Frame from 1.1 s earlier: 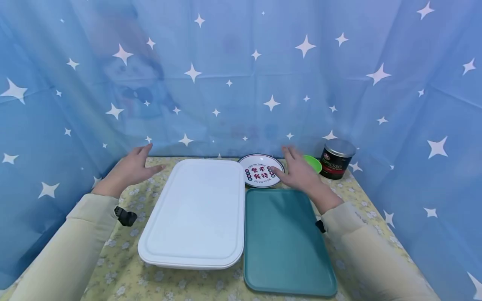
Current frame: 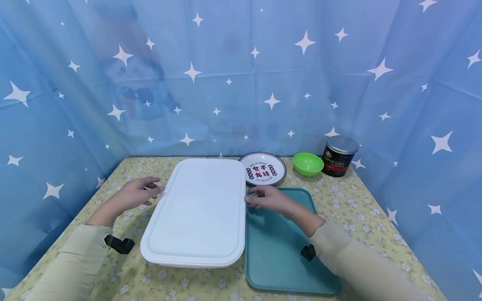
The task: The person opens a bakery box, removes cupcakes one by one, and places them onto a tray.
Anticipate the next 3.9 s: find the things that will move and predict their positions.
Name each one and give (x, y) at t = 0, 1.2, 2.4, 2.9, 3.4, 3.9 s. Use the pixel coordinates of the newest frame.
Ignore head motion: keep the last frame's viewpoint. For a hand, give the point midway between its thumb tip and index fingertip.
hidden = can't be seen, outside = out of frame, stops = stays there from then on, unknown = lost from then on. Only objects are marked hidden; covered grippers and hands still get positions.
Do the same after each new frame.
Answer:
white box lid: (200, 207) (199, 207) (194, 196) (170, 190) (136, 188) (112, 189)
left hand: (168, 184) (173, 191) (163, 182) (138, 178) (104, 177) (79, 179)
right hand: (252, 195) (249, 200) (244, 188) (221, 183) (190, 181) (166, 183)

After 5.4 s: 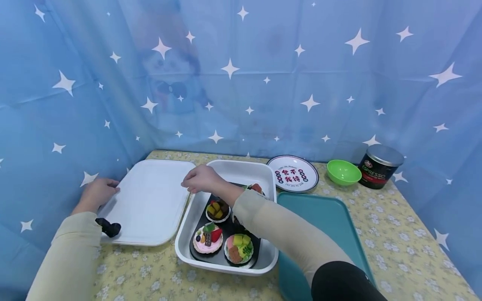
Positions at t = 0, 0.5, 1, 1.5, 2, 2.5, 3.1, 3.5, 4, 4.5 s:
left hand: (122, 187) (123, 191) (127, 179) (145, 175) (184, 185) (203, 192) stops
right hand: (187, 185) (185, 182) (189, 174) (226, 164) (258, 186) (255, 195) (255, 195) (255, 191) (255, 189) (256, 186)

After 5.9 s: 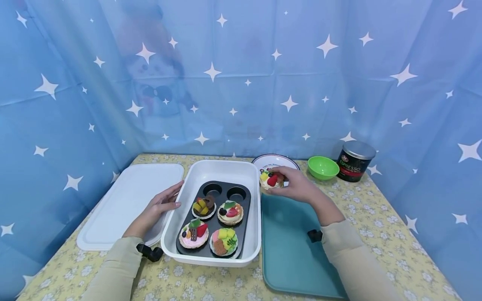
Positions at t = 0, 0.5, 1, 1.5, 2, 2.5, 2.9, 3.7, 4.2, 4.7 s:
cream cupcake with strawberry and yellow fruit: (271, 181) (279, 186) (278, 191) stops
right hand: (273, 182) (282, 186) (280, 191) (281, 189) (280, 186) (249, 197) (235, 212) stops

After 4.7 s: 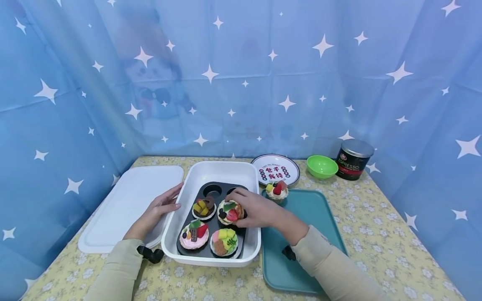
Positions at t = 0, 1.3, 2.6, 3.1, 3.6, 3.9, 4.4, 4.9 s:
cream cupcake with berries and green leaf: (230, 212) (311, 174) (304, 193) stops
right hand: (235, 212) (315, 172) (309, 189) (311, 189) (311, 189) (311, 187) (297, 175) (238, 192)

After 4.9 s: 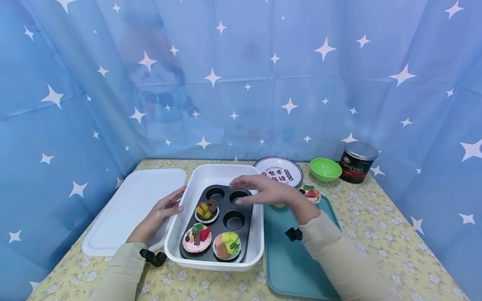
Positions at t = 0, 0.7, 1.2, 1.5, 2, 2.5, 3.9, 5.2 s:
chocolate cupcake with yellow fruit: (207, 212) (207, 212) (204, 211) (202, 211) (202, 211) (201, 211) (202, 208) (224, 200)
right hand: (240, 194) (215, 207) (213, 212) (209, 211) (208, 212) (207, 212) (209, 209) (230, 201)

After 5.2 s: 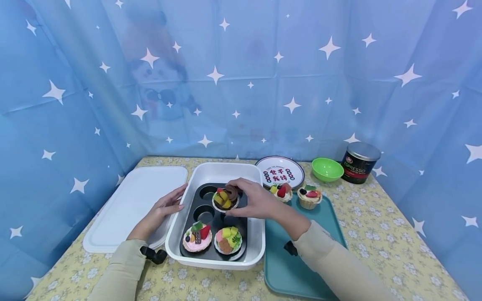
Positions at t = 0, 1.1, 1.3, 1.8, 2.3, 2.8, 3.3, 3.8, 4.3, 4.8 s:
chocolate cupcake with yellow fruit: (225, 199) (280, 200) (283, 206) (283, 220) stops
right hand: (232, 200) (287, 201) (291, 205) (291, 217) (289, 220) (289, 219) (289, 219) (290, 218) (290, 216) (287, 213)

